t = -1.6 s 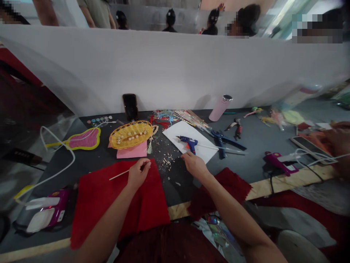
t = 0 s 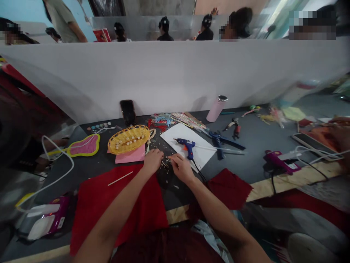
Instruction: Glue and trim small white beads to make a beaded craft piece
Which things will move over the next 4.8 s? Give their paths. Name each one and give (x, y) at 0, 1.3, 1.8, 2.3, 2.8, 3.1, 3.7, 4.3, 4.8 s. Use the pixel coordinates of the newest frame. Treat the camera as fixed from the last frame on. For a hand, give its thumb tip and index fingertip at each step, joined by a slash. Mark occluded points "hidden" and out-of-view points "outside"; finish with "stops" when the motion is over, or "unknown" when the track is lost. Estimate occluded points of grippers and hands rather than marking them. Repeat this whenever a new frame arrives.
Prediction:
blue hot glue gun: (188, 144) (188, 144) (188, 144) (188, 144) (187, 144) (188, 143) (195, 139) (175, 158) (173, 159)
small white beaded piece: hidden (161, 164) (159, 166) (158, 166) (156, 164) (156, 164) (156, 163) (151, 161) (153, 160)
left hand: (163, 157)/(164, 158) (160, 167)/(161, 166) (159, 167)/(158, 169) (157, 166)/(157, 166) (155, 164)/(155, 164) (155, 165)/(156, 163) (155, 165)/(156, 163) (150, 161)/(151, 159) (152, 162)/(152, 158)
right hand: (173, 160)/(167, 157) (164, 163)/(161, 165) (162, 168)/(155, 165) (192, 151)/(194, 148) (188, 150)/(192, 152) (192, 149)/(194, 151) (196, 146)/(194, 145) (176, 162)/(171, 165) (174, 164)/(167, 159)

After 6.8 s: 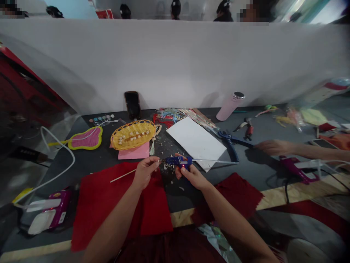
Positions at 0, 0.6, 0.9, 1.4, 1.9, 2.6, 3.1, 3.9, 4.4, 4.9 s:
blue hot glue gun: (181, 161) (181, 162) (181, 162) (181, 161) (181, 161) (181, 161) (183, 159) (200, 142) stops
right hand: (182, 168)/(173, 162) (182, 168)/(175, 159) (183, 168)/(174, 159) (183, 168)/(174, 159) (183, 168)/(174, 160) (183, 167)/(176, 156) (186, 163)/(178, 160) (202, 142)/(206, 151) (177, 164)/(173, 163) (175, 164)/(171, 165)

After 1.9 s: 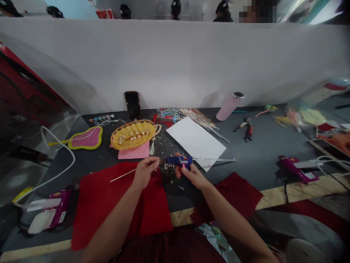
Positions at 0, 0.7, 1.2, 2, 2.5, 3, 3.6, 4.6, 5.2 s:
blue hot glue gun: (181, 161) (181, 160) (183, 159) (200, 142) stops
small white bead: hidden hidden hidden hidden hidden hidden (171, 164) (164, 162) (164, 164)
right hand: (183, 167)/(174, 160) (183, 167)/(176, 156) (186, 163)/(178, 160) (202, 142)/(206, 151) (176, 163)/(173, 163) (175, 163)/(171, 164) (174, 164)/(172, 165) (165, 161)/(164, 165) (165, 163)/(164, 166)

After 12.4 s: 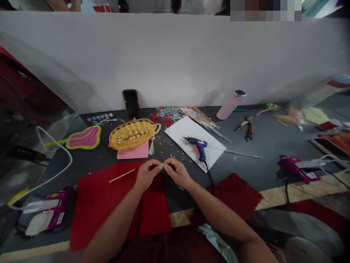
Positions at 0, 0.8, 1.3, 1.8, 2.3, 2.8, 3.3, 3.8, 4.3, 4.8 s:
blue hot glue gun: (199, 144) (199, 144) (199, 144) (199, 144) (199, 144) (199, 144) (199, 145) (203, 142) (213, 141) (219, 140)
left hand: (162, 167)/(161, 167) (162, 167)/(161, 167) (161, 167)/(161, 162) (162, 168)/(163, 165) (159, 164)/(159, 161) stops
right hand: (165, 165)/(164, 168) (165, 166)/(164, 168) (166, 165)/(165, 167) (165, 166)/(165, 169) (169, 164)/(166, 164) (190, 156)/(187, 154) (198, 152)/(204, 156) (203, 148)/(202, 148) (206, 148)/(206, 145) (211, 145)/(213, 144)

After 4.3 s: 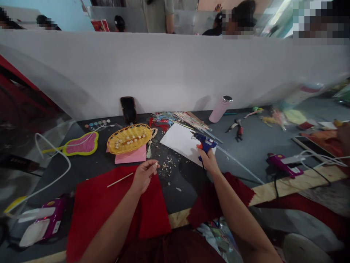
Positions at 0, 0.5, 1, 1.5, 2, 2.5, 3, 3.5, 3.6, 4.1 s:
blue hot glue gun: (206, 142) (211, 141) (184, 152) (176, 160) stops
small white beaded piece: (158, 165) (158, 166) (154, 162) (154, 162) (154, 162) (154, 162) (154, 162) stops
left hand: (156, 166)/(157, 162) (156, 166)/(157, 163) (153, 164)/(153, 160) (153, 164)/(153, 160) (153, 164)/(153, 160) (153, 165)/(153, 160) (153, 164)/(153, 161) stops
right hand: (200, 149)/(200, 147) (205, 146)/(206, 145) (182, 163)/(179, 160) (177, 169)/(174, 170) (176, 170)/(174, 171) (176, 171)/(174, 172) (176, 171)/(174, 171) (176, 171)/(173, 171) (176, 171)/(173, 171) (178, 169)/(174, 169)

